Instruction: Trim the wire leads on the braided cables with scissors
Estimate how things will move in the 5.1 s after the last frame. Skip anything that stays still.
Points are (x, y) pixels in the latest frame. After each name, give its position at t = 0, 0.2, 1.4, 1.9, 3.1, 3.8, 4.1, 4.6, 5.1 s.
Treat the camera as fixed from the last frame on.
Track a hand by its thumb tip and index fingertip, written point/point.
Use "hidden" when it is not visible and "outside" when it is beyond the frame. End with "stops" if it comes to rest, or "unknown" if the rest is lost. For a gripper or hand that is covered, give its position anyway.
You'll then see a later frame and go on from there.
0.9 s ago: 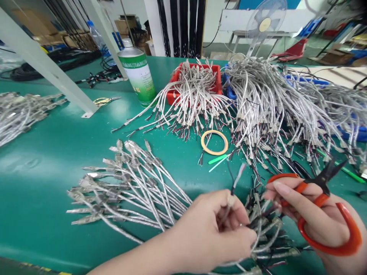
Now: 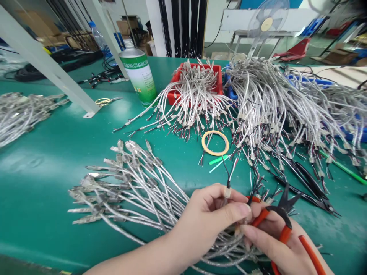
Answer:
orange-handled scissors: (280, 220) (279, 223) (272, 216) (273, 217) (263, 220) (272, 217) (269, 217) (265, 220) (263, 221)
silver braided cable with wire leads: (225, 205) (223, 205) (225, 209) (225, 208) (215, 197) (224, 206) (223, 207) (217, 202) (218, 202)
left hand: (259, 205)/(247, 206) (257, 211)/(242, 209) (254, 213)/(240, 216) (262, 213)/(243, 217) (237, 193)/(231, 198) (267, 214)/(246, 215) (264, 212)/(243, 215) (245, 198)/(238, 201) (248, 200)/(239, 204)
right hand: (242, 227)/(244, 230) (241, 226)/(245, 228) (241, 223)/(249, 229) (242, 226)/(251, 233) (233, 232)/(239, 235) (241, 227)/(244, 230) (238, 225)/(240, 227) (233, 228)/(240, 234) (231, 231)/(239, 235)

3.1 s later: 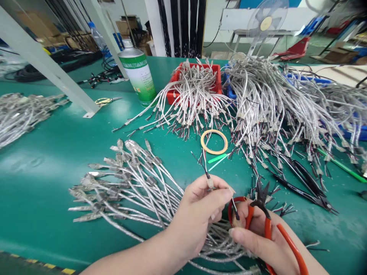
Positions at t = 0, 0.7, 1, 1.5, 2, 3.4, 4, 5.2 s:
orange-handled scissors: (260, 216) (269, 213) (266, 214) (262, 216) (260, 218) (255, 222) (254, 224) (260, 221)
silver braided cable with wire leads: (213, 194) (221, 203) (220, 203) (215, 199) stops
silver braided cable with wire leads: (232, 240) (237, 240) (235, 240) (233, 239) (233, 241) (229, 246) (227, 249) (227, 240)
left hand: (234, 190)/(229, 195) (263, 210)/(243, 212) (260, 208)/(241, 211) (242, 194)/(236, 197) (245, 196)/(236, 201) (242, 196)/(235, 202) (240, 196)/(234, 202) (243, 197)/(235, 202)
right hand: (230, 228)/(237, 232) (238, 223)/(242, 227) (235, 222)/(238, 224) (230, 225)/(237, 231) (228, 227)/(237, 232) (223, 233)/(236, 237) (227, 239)/(232, 241) (225, 227)/(236, 234)

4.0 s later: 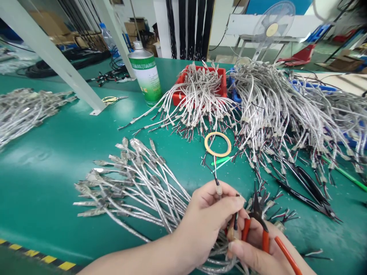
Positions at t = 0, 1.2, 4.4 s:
silver braided cable with wire leads: (220, 199) (219, 200) (222, 209)
silver braided cable with wire leads: (231, 251) (231, 242) (221, 261)
left hand: (245, 198)/(238, 204) (248, 199)/(240, 204) (264, 236)/(241, 231)
right hand: (232, 240)/(235, 243) (228, 229)/(238, 236) unknown

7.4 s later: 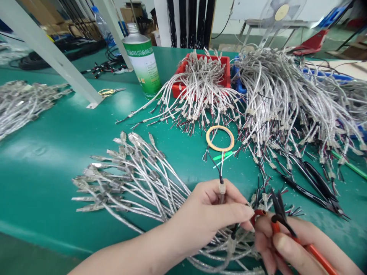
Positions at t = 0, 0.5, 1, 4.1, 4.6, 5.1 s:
orange-handled scissors: hidden hidden (287, 225) hidden hidden (280, 222)
silver braided cable with wire leads: (228, 256) (237, 251) (250, 246) (235, 260) (235, 259) (236, 233)
left hand: (270, 214)/(246, 210) (258, 198)/(248, 200) (269, 212)/(251, 213) (255, 206)/(248, 212) (254, 204)/(245, 209) (231, 183)/(243, 182)

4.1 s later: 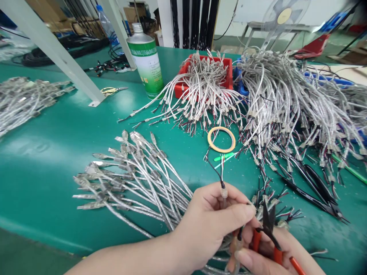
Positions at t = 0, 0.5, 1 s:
silver braided cable with wire leads: (224, 204) (224, 202) (224, 194)
silver braided cable with wire leads: (237, 260) (236, 259) (236, 234)
left hand: (257, 207)/(249, 212) (255, 205)/(247, 210) (233, 184)/(244, 183)

